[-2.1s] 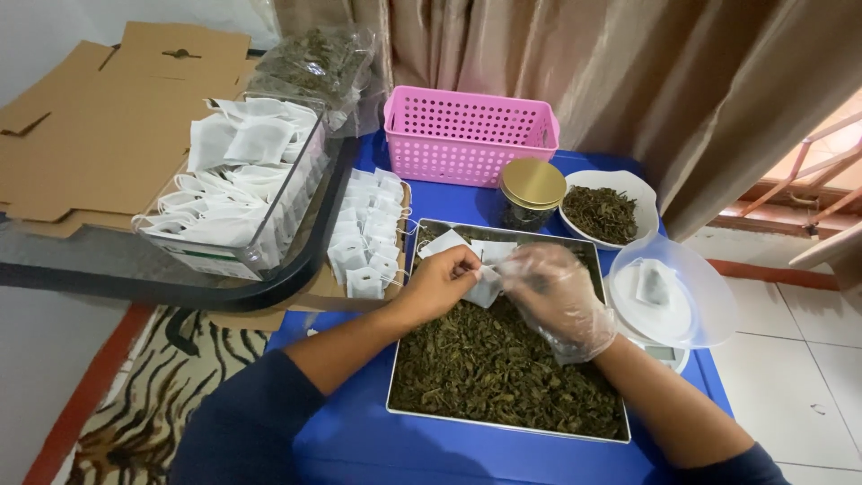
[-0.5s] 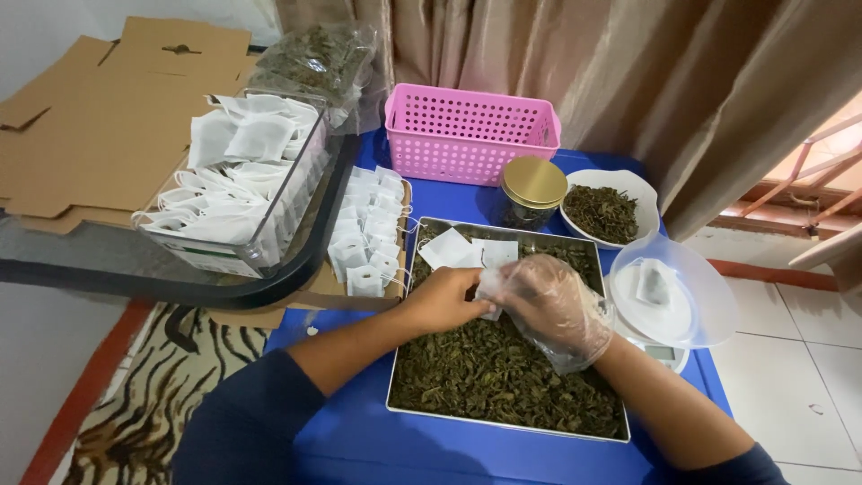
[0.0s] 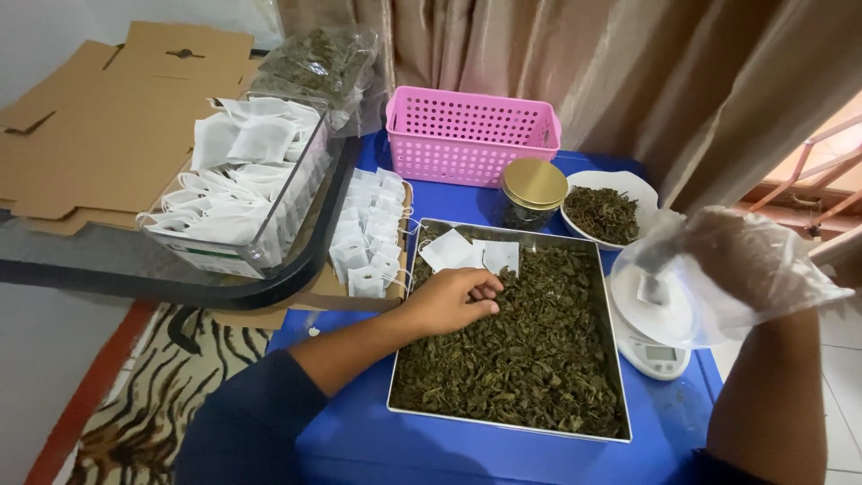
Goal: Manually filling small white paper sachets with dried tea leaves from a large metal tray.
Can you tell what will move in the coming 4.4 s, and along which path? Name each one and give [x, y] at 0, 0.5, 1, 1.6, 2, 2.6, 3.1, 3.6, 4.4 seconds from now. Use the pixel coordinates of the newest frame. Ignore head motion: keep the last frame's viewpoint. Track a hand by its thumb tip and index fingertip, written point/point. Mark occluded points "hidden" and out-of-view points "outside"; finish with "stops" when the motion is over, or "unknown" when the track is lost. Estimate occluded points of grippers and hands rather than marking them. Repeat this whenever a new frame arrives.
filled white tea sachet: [656, 256] [659, 284] [659, 284] [659, 284] [659, 284] [659, 284] [658, 283] [658, 282] [568, 218]
filled white tea sachet: [653, 288] [653, 288] [644, 292] [413, 261] [328, 281] [333, 279] [329, 290] stops
left hand: [496, 308]/[501, 293] [494, 308]/[499, 294] [495, 310]/[499, 299] [495, 321]/[489, 315] [479, 326]/[492, 323] [493, 327]/[504, 307] [495, 335]/[496, 328] stops
right hand: [750, 259]/[697, 230] [691, 247]/[698, 252] [654, 269]/[653, 252] [450, 243]/[459, 243] [358, 281]/[351, 278] [346, 268]/[351, 269] [553, 244]/[557, 264] [665, 261]/[697, 274] [569, 212]/[607, 200]

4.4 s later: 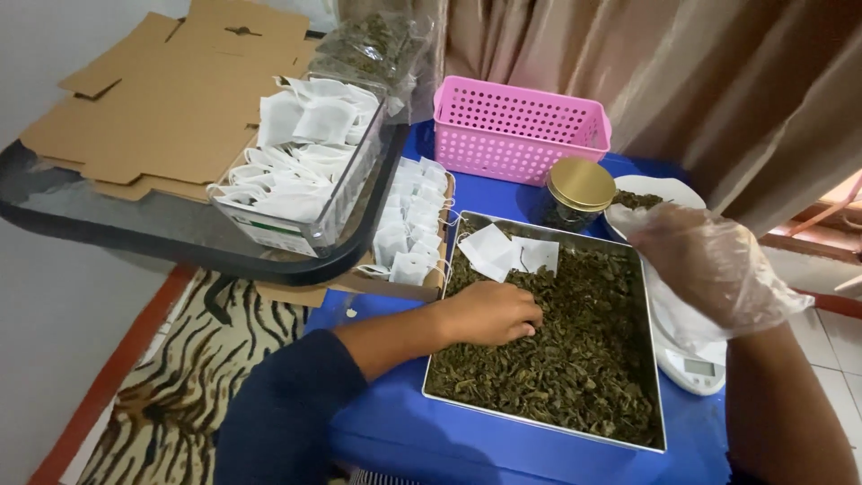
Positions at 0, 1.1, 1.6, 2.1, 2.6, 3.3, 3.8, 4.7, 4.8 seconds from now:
filled white tea sachet: [622, 220] [426, 236] [377, 248] [377, 258] stops
white drawstring paper sachet: [486, 249] [486, 249] [486, 249] [486, 249] [483, 251] [543, 227] [559, 224] [537, 276] [539, 278]
empty white paper sachet: [508, 257] hidden hidden hidden hidden [542, 240] [543, 243] [572, 246] [572, 246]
left hand: [531, 331]/[534, 325] [538, 330]/[529, 322] [531, 331]/[526, 326] [530, 333]/[515, 331] [535, 329]/[533, 326] [524, 275]/[521, 261] [514, 257]/[505, 239] [525, 270]/[519, 265] [528, 272]/[524, 270]
right hand: [624, 214]/[662, 205] [468, 221]/[458, 236] [386, 244]/[393, 261] [385, 234]/[394, 244] [493, 217]/[497, 220] [542, 235]/[547, 228] [548, 242]/[554, 240] [549, 268]/[558, 254] [549, 269]/[559, 257]

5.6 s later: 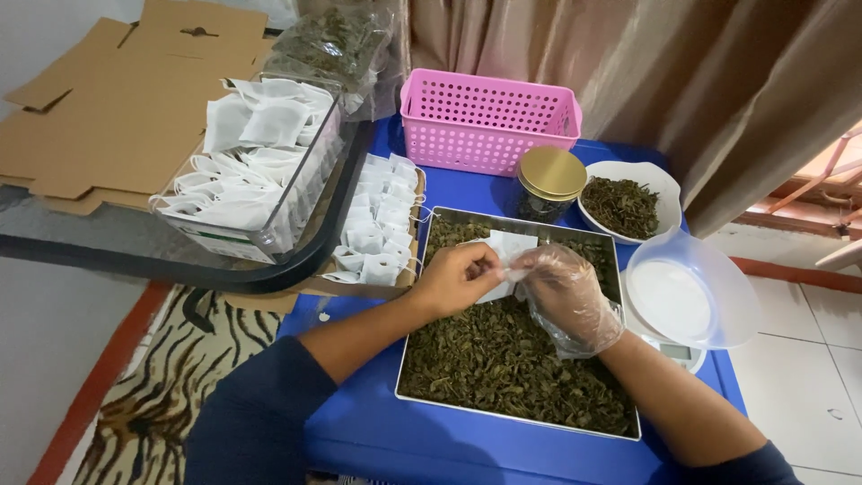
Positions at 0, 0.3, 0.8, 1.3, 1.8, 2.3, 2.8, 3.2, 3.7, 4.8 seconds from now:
white drawstring paper sachet: [500, 280] [508, 275] [509, 274] [504, 282] [504, 303] [513, 305] [513, 294] [505, 300] [505, 299] [516, 299]
left hand: [498, 272]/[501, 269] [499, 286]/[501, 280] [501, 283]/[506, 275] [475, 262]/[485, 250] [456, 266]/[454, 243] [460, 257]/[465, 245] [481, 273]/[498, 252] [510, 290]/[510, 288] [502, 293]/[506, 286] [511, 302]/[508, 293]
right hand: [517, 271]/[513, 265] [520, 273]/[521, 269] [499, 283]/[504, 285] [507, 296]/[510, 297] [512, 314]/[524, 313] [520, 313]/[536, 317] [523, 306]/[528, 307] [522, 298]/[518, 295] [514, 292]/[530, 293] [519, 298]/[521, 300]

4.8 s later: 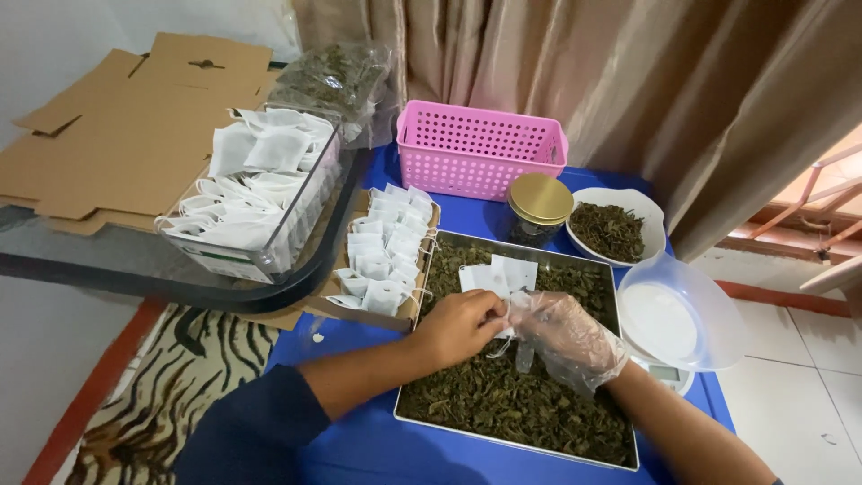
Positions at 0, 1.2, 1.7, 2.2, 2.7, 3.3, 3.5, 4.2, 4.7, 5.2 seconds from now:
white drawstring paper sachet: [508, 321] [506, 324] [495, 319] [496, 317] [498, 314] [490, 289] [489, 289] [491, 285] [495, 295] [488, 291]
left hand: [503, 323]/[500, 315] [498, 311]/[498, 318] [488, 298]/[490, 304] [494, 297]/[496, 299] [499, 309]/[500, 307] [482, 286]/[482, 282] [485, 287]/[482, 285] [479, 282]/[480, 279] [487, 292]/[490, 287] [480, 282]/[482, 280]
right hand: [511, 320]/[513, 322] [509, 322]/[510, 325] [520, 328]/[516, 319] [507, 320]/[517, 319] [502, 318]/[518, 312] [503, 320]/[512, 309] [495, 387]/[472, 333] [484, 363]/[497, 350] [522, 294]/[527, 290] [505, 320]/[517, 325]

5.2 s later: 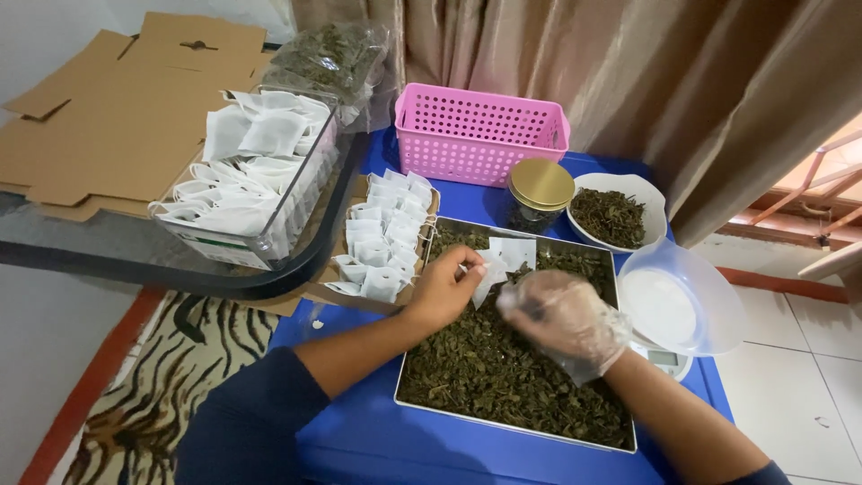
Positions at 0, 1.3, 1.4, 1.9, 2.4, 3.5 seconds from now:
white drawstring paper sachet: [488, 276] [496, 294] [496, 294] [496, 300] [491, 304] [484, 282]
left hand: [479, 267]/[481, 265] [489, 289]/[494, 289] [490, 290]/[495, 289] [492, 295]/[499, 293] [492, 291]/[497, 290] [482, 276]/[484, 277]
right hand: [505, 304]/[516, 309] [508, 294]/[521, 282] [508, 298]/[522, 287] [496, 294]/[505, 293] [511, 291]/[514, 298] [521, 299]/[537, 295]

